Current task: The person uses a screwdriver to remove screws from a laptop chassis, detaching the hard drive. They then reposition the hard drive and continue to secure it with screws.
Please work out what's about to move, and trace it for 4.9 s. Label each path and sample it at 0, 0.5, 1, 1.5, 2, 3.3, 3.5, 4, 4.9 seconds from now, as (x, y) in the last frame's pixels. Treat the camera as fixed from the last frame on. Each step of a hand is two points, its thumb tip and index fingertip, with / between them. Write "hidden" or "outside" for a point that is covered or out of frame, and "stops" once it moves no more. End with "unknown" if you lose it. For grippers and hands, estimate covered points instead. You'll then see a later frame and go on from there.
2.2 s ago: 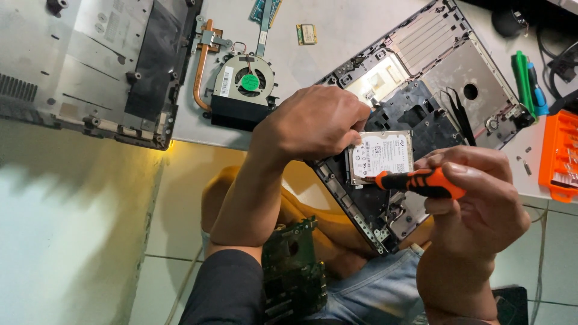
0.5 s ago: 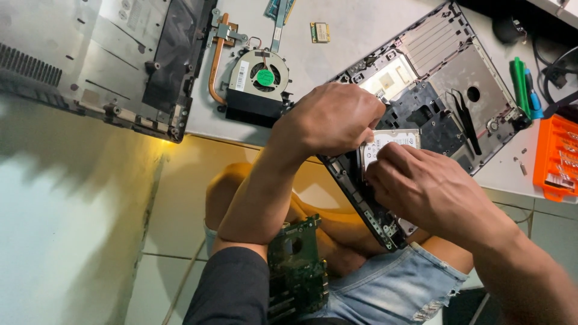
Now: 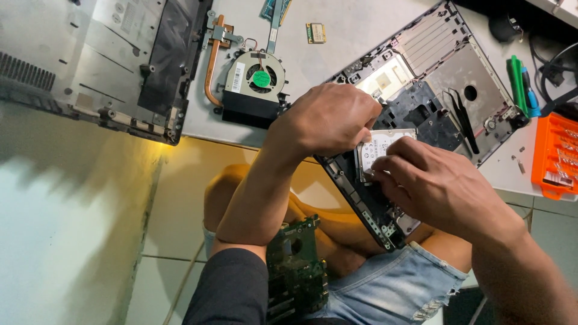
orange and black screwdriver: hidden hidden hidden hidden hidden (466, 105) (465, 105) (450, 112) (455, 109)
silver hard drive with white label: (387, 153) (388, 153) (390, 152) (400, 148) (406, 149) (398, 153) stops
left hand: (371, 135)/(360, 135) (371, 134)/(360, 133) (374, 135)/(361, 134) (382, 133)/(367, 128) (385, 135)/(372, 127) (376, 121)/(364, 127) (373, 121)/(361, 130) (377, 129)/(363, 132) (378, 129)/(361, 133)
right hand: (380, 179)/(378, 166) (380, 180)/(373, 164) (379, 181)/(377, 172) (490, 172)/(491, 169) (508, 173)/(515, 166) (456, 116)/(496, 81) (456, 116)/(496, 81) (438, 127)/(473, 89) (452, 123)/(465, 90)

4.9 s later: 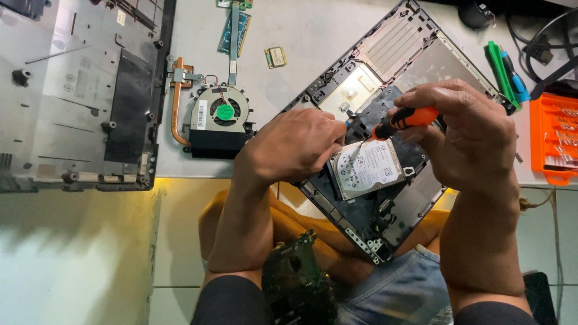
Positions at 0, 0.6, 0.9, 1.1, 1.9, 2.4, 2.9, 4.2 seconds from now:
orange and black screwdriver: (403, 122) (404, 122) (407, 117) (406, 121) (406, 112) stops
right hand: (402, 136)/(409, 102) (424, 128)/(403, 100) (429, 124)/(417, 87) (411, 135)/(418, 104) (414, 136)/(420, 83) (434, 110)/(426, 78) (429, 112)/(430, 82) (421, 127)/(430, 78)

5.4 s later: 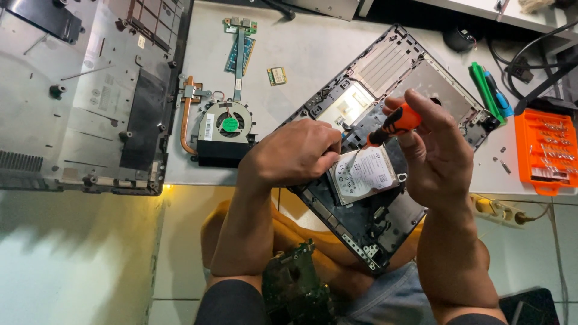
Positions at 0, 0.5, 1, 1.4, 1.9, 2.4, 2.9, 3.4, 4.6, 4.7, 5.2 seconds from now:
orange and black screwdriver: (393, 125) (396, 125) (420, 142) (384, 157) (367, 164) (487, 167) (494, 171) (457, 122) (432, 121) (431, 121) (437, 121)
left hand: (339, 154)/(331, 161) (338, 155)/(332, 159) (343, 158)/(331, 159) (344, 157)/(332, 159) (341, 154)/(334, 163) (349, 158)/(338, 159) (351, 158)/(340, 160) (346, 157)/(336, 160) stops
right hand: (407, 137)/(412, 99) (393, 136)/(413, 100) (404, 147)/(401, 136) (364, 162)/(361, 144) (361, 171)/(361, 155) (468, 179)/(472, 156) (472, 175)/(477, 160) (442, 130)/(487, 99) (419, 127)/(450, 98) (418, 126)/(451, 97) (424, 124)/(458, 96)

